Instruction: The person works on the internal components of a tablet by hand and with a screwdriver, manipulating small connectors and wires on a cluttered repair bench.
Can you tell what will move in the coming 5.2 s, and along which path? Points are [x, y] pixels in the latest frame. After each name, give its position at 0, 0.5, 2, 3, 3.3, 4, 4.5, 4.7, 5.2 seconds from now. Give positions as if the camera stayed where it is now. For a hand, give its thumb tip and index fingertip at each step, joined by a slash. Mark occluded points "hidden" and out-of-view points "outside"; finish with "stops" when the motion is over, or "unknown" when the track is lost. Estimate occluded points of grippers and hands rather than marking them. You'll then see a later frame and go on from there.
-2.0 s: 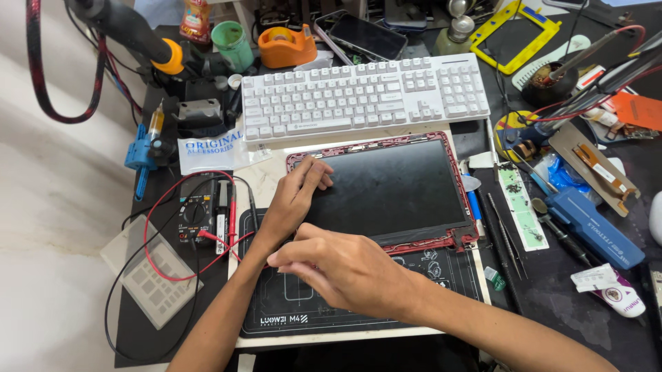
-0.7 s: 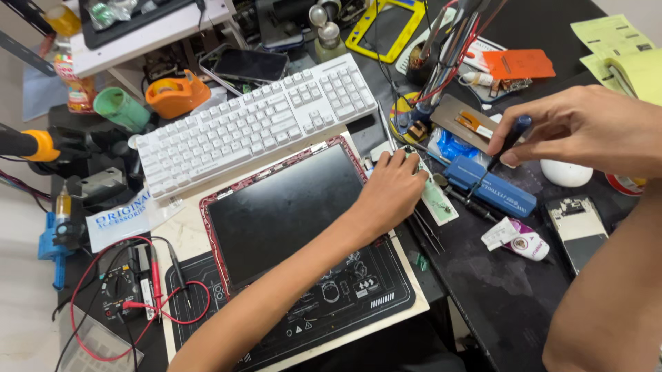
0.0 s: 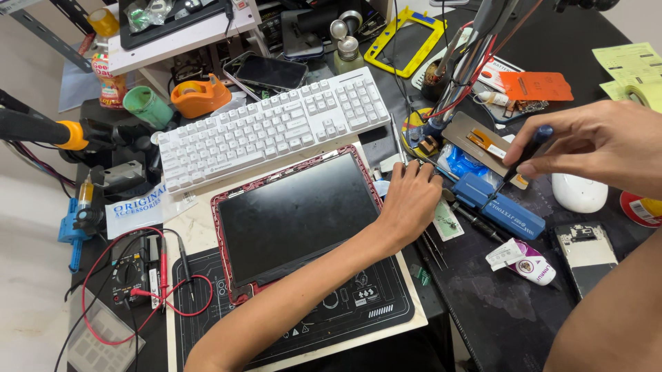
blue-handled precision screwdriver: [517, 165] [490, 153] [357, 155] [363, 172] [379, 188] [399, 190] stops
left hand: [427, 194]/[433, 184] [381, 199]/[381, 190] [312, 208]/[306, 201] [325, 217]/[321, 209] [355, 237]/[340, 209] [385, 275]/[377, 232] [384, 272]/[377, 231] [385, 271]/[377, 230] [383, 230]/[381, 213]
right hand: [519, 175]/[516, 164] [491, 164]/[485, 156] [366, 156]/[364, 141] [360, 178]/[368, 164] [386, 203]/[379, 182] [408, 194]/[400, 174] [414, 191]/[402, 179] [411, 193]/[399, 181] [403, 192]/[395, 177]

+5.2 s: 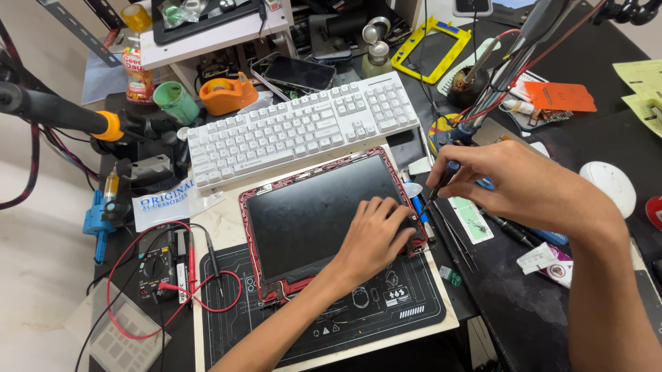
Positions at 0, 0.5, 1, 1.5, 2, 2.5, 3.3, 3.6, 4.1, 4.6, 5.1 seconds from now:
left hand: [412, 232]/[409, 215] [417, 224]/[416, 213] [417, 223]/[416, 215] [417, 224]/[415, 217] [413, 219]/[413, 217] [415, 220]/[414, 218] [416, 223]/[416, 215] [424, 227]/[415, 216] [421, 223]/[421, 214] [417, 220]/[412, 219] [418, 219]/[413, 220]
right hand: [444, 194]/[435, 178] [444, 193]/[435, 176] [446, 193]/[435, 177] [449, 194]/[437, 176] [448, 194]/[440, 175] [449, 193]/[442, 174] [438, 200]/[451, 181] [428, 187]/[451, 174] [440, 197]/[453, 179] [445, 203]/[441, 177] [436, 193]/[444, 162]

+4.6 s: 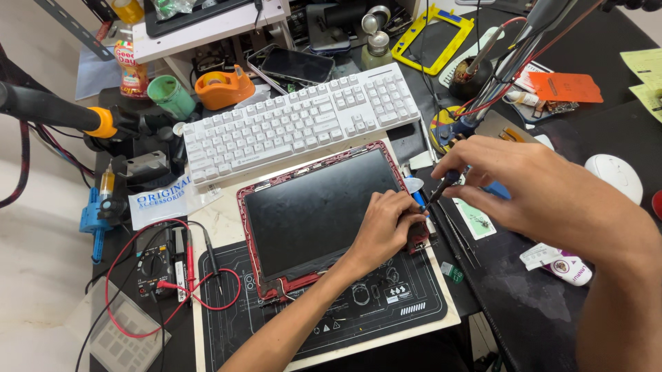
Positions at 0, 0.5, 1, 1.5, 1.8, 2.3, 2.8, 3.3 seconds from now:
blue-handled precision screwdriver: [439, 191] [446, 193] [447, 191] [438, 189] [434, 191] [432, 192] [472, 174] [600, 154]
left hand: [421, 217]/[415, 216] [422, 216]/[416, 217] [423, 218]/[417, 218] [424, 217]/[418, 214] [424, 217]/[417, 213] [423, 218]/[419, 211] [422, 218]/[421, 209] [428, 228]/[430, 219]
right hand: [450, 201]/[446, 174] [440, 191]/[449, 159] [458, 193]/[458, 169] [437, 191]/[445, 168] [431, 194]/[433, 172] [433, 198]/[429, 176] [487, 176]/[487, 157] [585, 172]/[601, 137]

